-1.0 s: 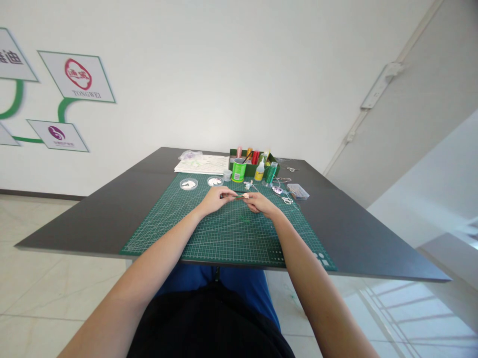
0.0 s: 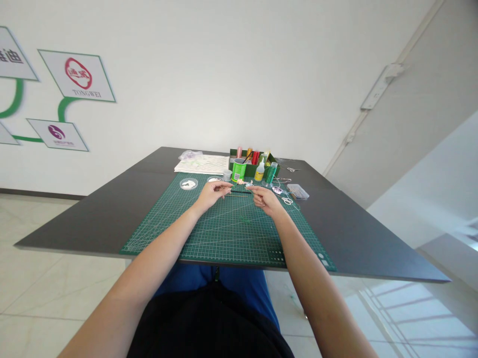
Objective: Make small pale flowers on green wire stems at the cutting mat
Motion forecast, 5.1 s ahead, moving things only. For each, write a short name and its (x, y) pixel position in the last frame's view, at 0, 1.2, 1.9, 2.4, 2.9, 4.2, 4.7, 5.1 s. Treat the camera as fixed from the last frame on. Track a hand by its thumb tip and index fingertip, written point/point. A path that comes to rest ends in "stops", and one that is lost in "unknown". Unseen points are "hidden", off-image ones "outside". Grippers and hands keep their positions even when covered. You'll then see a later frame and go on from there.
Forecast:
small pale flower on green wire stem: (239, 182) (219, 168) (236, 179) (243, 187) (239, 183) (237, 192) (240, 200) (242, 207)
left hand: (232, 190)/(233, 187) (217, 179)/(216, 173) (230, 189)/(231, 185) (234, 194)/(236, 190) (232, 191)/(234, 187) (226, 196)/(230, 195) (228, 200)/(233, 201) (231, 205)/(235, 207)
right hand: (251, 191)/(247, 189) (268, 185)/(269, 181) (247, 191)/(248, 174) (235, 203)/(232, 184) (238, 196)/(232, 193) (238, 200)/(231, 199) (242, 196)/(235, 195) (244, 192)/(237, 191)

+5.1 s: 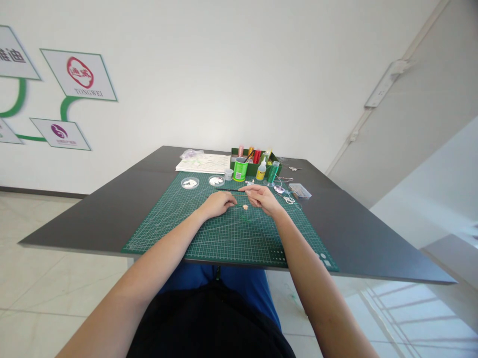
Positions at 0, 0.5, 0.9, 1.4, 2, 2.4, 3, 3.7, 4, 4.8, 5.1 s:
small pale flower on green wire stem: (243, 207) (245, 210) (248, 211) (249, 206) (250, 200) (250, 197) (247, 189) (244, 182) (241, 181) stops
left hand: (232, 204)/(237, 206) (234, 206)/(239, 209) (236, 208)/(241, 210) (239, 205)/(242, 206) (241, 202)/(241, 202) (241, 200)/(240, 199) (240, 196)/(237, 194) (237, 191)/(233, 189) (235, 189)/(232, 188) stops
right hand: (246, 192)/(239, 190) (248, 189)/(242, 187) (249, 187)/(243, 186) (252, 186)/(247, 184) (250, 188)/(246, 186) (248, 191)/(243, 190) (245, 193)/(242, 194) (242, 199)/(237, 200) stops

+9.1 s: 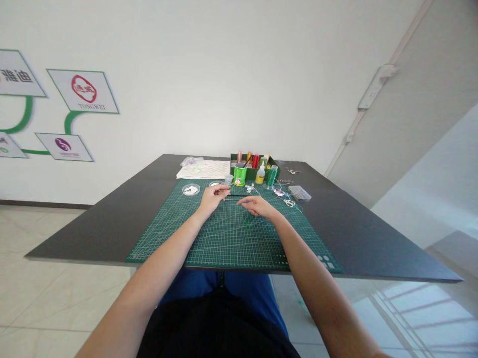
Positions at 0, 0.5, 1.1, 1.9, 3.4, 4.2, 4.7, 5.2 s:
small pale flower on green wire stem: (237, 183) (236, 183) (233, 183) (240, 199) (245, 197) (237, 185) (224, 181) (232, 181)
left hand: (230, 192)/(231, 188) (228, 192)/(229, 189) (226, 192)/(227, 189) (229, 201)/(232, 202) (236, 200)/(236, 199) (232, 194)/(232, 190) (224, 189)/(222, 184) (227, 191)/(227, 187)
right hand: (241, 205)/(236, 205) (241, 205)/(237, 205) (244, 209)/(238, 210) (244, 213)/(235, 213) (244, 206)/(237, 201) (247, 201)/(238, 197) (256, 196)/(251, 193) (260, 195)/(261, 183)

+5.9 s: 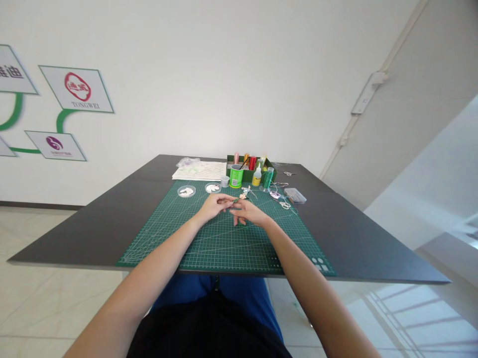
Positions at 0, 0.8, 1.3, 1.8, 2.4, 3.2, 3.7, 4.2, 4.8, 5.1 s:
small pale flower on green wire stem: (241, 197) (236, 192) (237, 195) (240, 204) (245, 216) (249, 218) (249, 214) (248, 204) (241, 192) (238, 190)
left hand: (236, 205)/(236, 202) (229, 200)/(228, 198) (228, 202)/(229, 201) (229, 207)/(232, 207) (233, 214)/(237, 215) (238, 218)/(239, 217) (240, 216)/(237, 215) (239, 208)/(236, 207) (233, 200)/(232, 196) (231, 198)/(232, 194)
right hand: (229, 213)/(225, 204) (235, 206)/(227, 202) (235, 208)/(227, 207) (241, 200)/(234, 201) (246, 193)/(240, 191) (246, 194)/(239, 191) (243, 197)/(238, 196) (242, 199)/(237, 199) (241, 205)/(236, 206) (241, 206)/(236, 207)

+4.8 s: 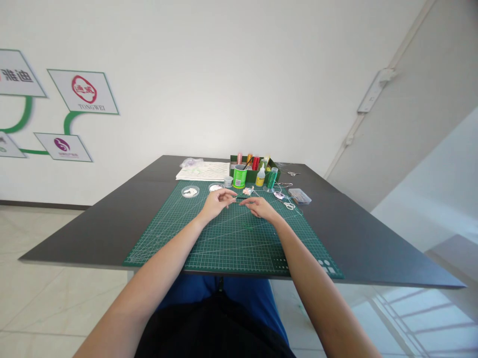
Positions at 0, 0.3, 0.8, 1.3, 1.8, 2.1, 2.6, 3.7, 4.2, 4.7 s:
small pale flower on green wire stem: (245, 192) (242, 190) (238, 187) (235, 187) (229, 185) (228, 186) (233, 192) (248, 216) stops
left hand: (238, 200)/(236, 197) (235, 198)/(236, 194) (231, 196)/(232, 193) (227, 196)/(229, 192) (221, 194)/(224, 190) (219, 194)/(222, 191) (222, 198)/(226, 196) (237, 213)/(239, 215) stops
right hand: (245, 205)/(240, 207) (245, 206)/(240, 208) (245, 207)/(241, 210) (247, 210)/(242, 212) (248, 213)/(241, 216) (247, 215)/(238, 218) (246, 217)/(235, 221) (252, 201)/(241, 197) (253, 195)/(244, 190) (252, 197)/(243, 192)

